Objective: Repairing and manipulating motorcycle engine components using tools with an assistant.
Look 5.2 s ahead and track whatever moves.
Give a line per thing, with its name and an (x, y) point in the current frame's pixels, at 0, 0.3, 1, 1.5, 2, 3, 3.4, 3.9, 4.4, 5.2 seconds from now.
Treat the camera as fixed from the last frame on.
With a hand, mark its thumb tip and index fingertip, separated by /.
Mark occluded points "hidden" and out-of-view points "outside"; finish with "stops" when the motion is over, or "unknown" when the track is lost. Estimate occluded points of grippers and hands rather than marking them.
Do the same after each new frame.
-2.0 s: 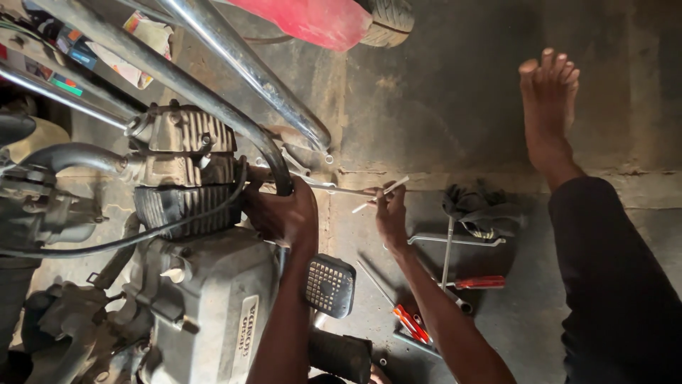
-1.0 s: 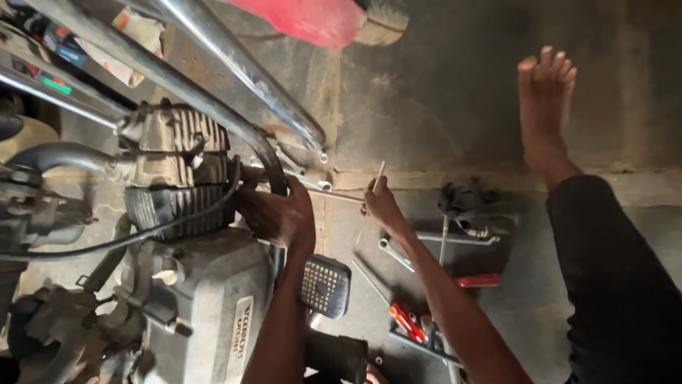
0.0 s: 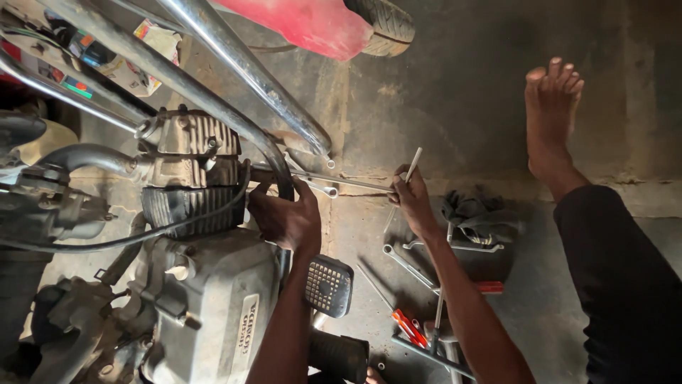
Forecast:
metal T-handle socket wrench: (355, 183) (353, 181) (340, 173) (340, 175) (348, 185) (358, 199) (352, 197) stops
left hand: (295, 179)/(270, 187) (296, 177)/(270, 187) (296, 179)/(271, 187) (296, 179)/(269, 185) (292, 182)/(259, 187) (344, 209)/(341, 195) (338, 209)/(336, 196) (332, 208)/(330, 196) stops
right hand: (394, 178)/(395, 174) (392, 175)/(393, 173) (376, 166)/(376, 163) (378, 170)/(376, 169) (385, 172)/(385, 168) (399, 208)/(393, 208) (399, 197)/(392, 203) (401, 209)/(402, 191) (409, 194)/(409, 186) (388, 213)/(388, 198)

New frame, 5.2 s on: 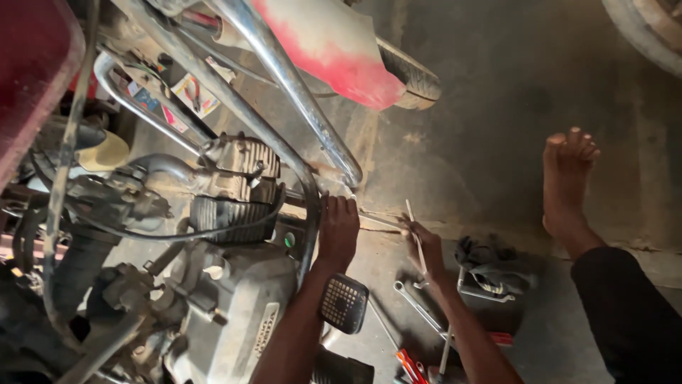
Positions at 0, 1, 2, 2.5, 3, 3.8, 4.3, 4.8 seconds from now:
right hand: (402, 231)/(403, 216) (407, 220)/(429, 213) (409, 213)/(414, 203) (416, 211)/(417, 205) (417, 229)/(414, 220) (403, 238)/(398, 227) (407, 219)/(401, 216) (412, 217)/(402, 217)

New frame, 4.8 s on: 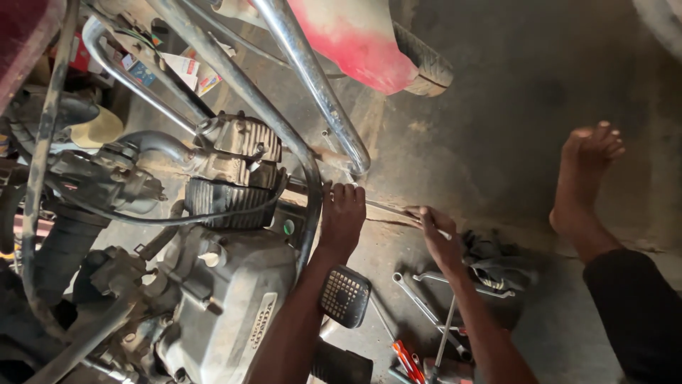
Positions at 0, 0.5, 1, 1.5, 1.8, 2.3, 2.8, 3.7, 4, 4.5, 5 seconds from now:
right hand: (418, 209)/(407, 209) (406, 233)/(398, 214) (413, 222)/(403, 207) (412, 219)/(402, 210) (410, 226)/(402, 213) (406, 232)/(394, 209) (403, 230)/(395, 210) (410, 228)/(402, 206) (413, 218)/(401, 203) stops

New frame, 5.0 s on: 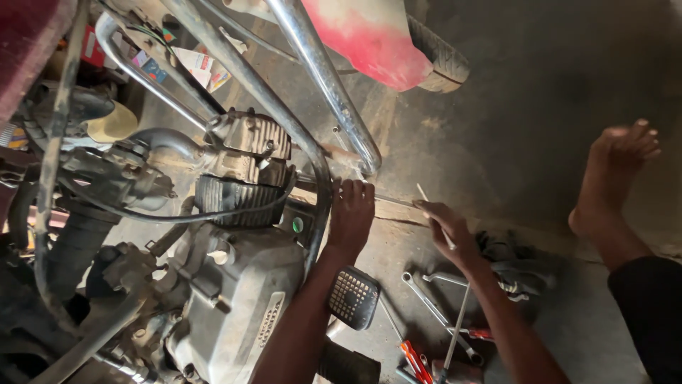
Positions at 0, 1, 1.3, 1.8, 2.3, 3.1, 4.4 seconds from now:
right hand: (428, 215)/(417, 201) (418, 229)/(408, 209) (420, 223)/(410, 207) (420, 223)/(413, 205) (428, 226)/(414, 205) (422, 219)/(408, 202) (412, 227)/(396, 211)

